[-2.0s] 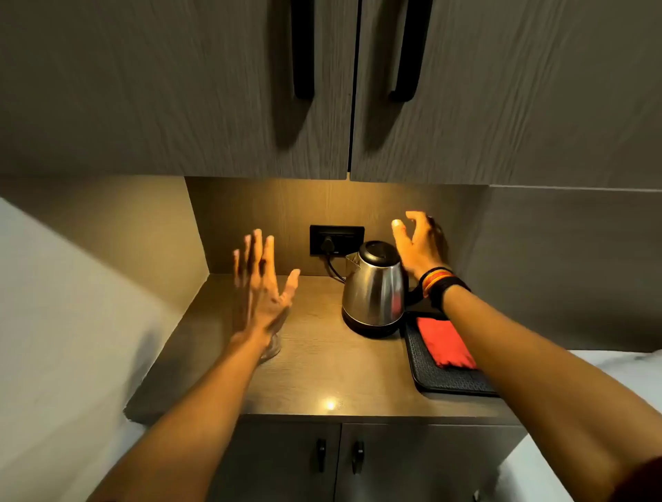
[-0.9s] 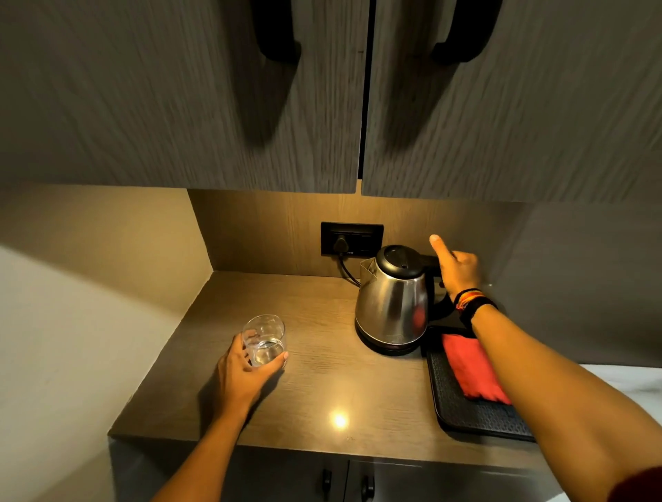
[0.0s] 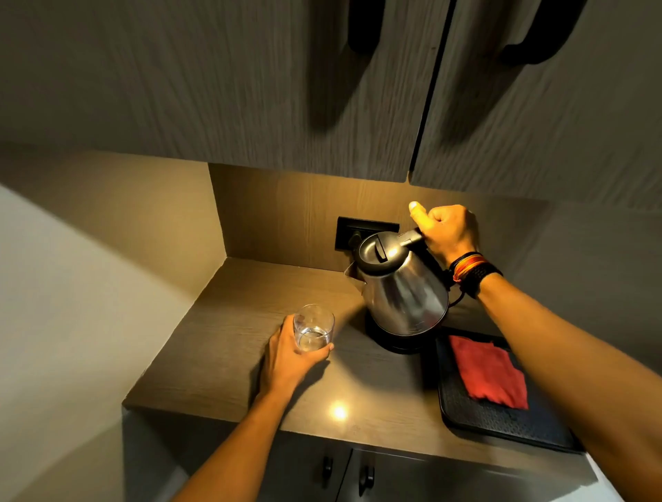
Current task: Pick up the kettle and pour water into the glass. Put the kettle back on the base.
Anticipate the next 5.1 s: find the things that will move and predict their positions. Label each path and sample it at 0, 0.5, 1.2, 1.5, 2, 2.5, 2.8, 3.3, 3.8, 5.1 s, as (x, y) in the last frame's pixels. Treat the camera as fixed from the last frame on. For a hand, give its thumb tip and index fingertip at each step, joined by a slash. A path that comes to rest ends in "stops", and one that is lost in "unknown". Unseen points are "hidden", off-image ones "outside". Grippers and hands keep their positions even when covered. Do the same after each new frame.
steel electric kettle: (401, 287) (387, 296) (390, 294) (392, 294) (390, 293) (386, 299) (376, 301) (405, 289) (404, 292) (405, 304)
clear drinking glass: (313, 328) (313, 329) (313, 329) (313, 329) (313, 328) (313, 329) (309, 329) (271, 329) (272, 327) hidden
left hand: (333, 347)/(299, 318) (336, 348)/(302, 319) (335, 348)/(302, 319) (335, 347)/(302, 319) (335, 347)/(301, 317) (334, 348)/(301, 318) (330, 347)/(297, 317) (294, 344)/(258, 319) (292, 345)/(258, 319) (309, 289)/(297, 252)
right hand: (414, 205)/(440, 239) (382, 214)/(410, 241) (365, 218)/(394, 240) (369, 225)/(391, 230) (365, 224)/(397, 240) (366, 222)/(393, 244) (401, 232)/(407, 254) (454, 232)/(454, 259) (464, 239)/(457, 263) (410, 253)/(433, 216)

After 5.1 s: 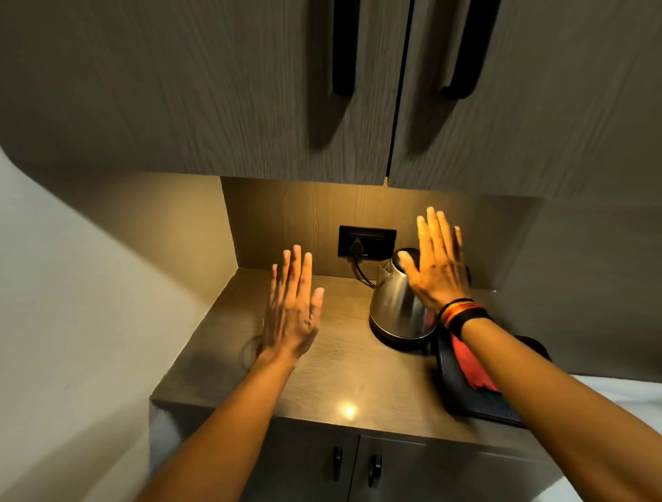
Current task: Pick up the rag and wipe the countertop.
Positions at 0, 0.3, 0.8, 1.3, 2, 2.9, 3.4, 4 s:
clear drinking glass: hidden (266, 327) (266, 327) (266, 327) (283, 336) (287, 324) (283, 298) (263, 292)
red rag: (473, 365) (473, 365) (473, 365) (473, 365) (470, 357) (382, 364) (359, 345) (354, 335)
left hand: (316, 287)/(303, 255) (347, 254)/(331, 218) (361, 234)/(347, 194) (346, 242)/(332, 203) (303, 340)/(258, 297) (307, 326)/(276, 311) (302, 302)/(272, 287) (281, 294)/(251, 279)
right hand: (405, 252)/(423, 219) (384, 243)/(412, 198) (388, 241)/(419, 193) (389, 241)/(420, 196) (465, 355)/(483, 350) (383, 381)/(388, 360) (336, 345)/(335, 331) (335, 337)/(333, 320)

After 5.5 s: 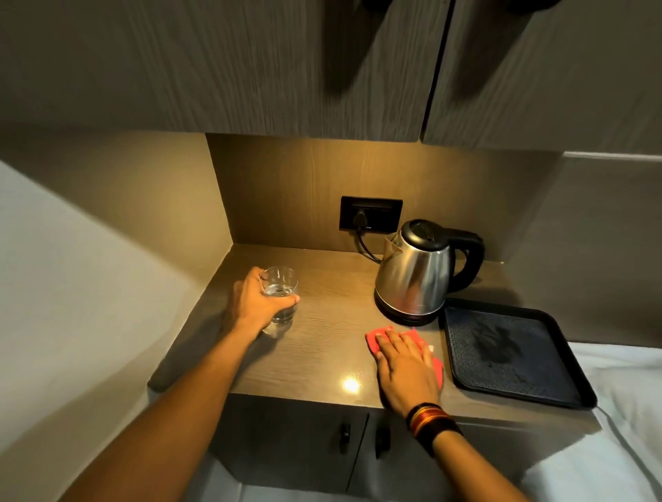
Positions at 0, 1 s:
clear drinking glass: (279, 293) (305, 309)
red rag: (404, 353) (475, 326)
left hand: (302, 298)/(269, 279) (324, 313)/(293, 294)
right hand: (378, 352)/(378, 327) (501, 356)/(485, 308)

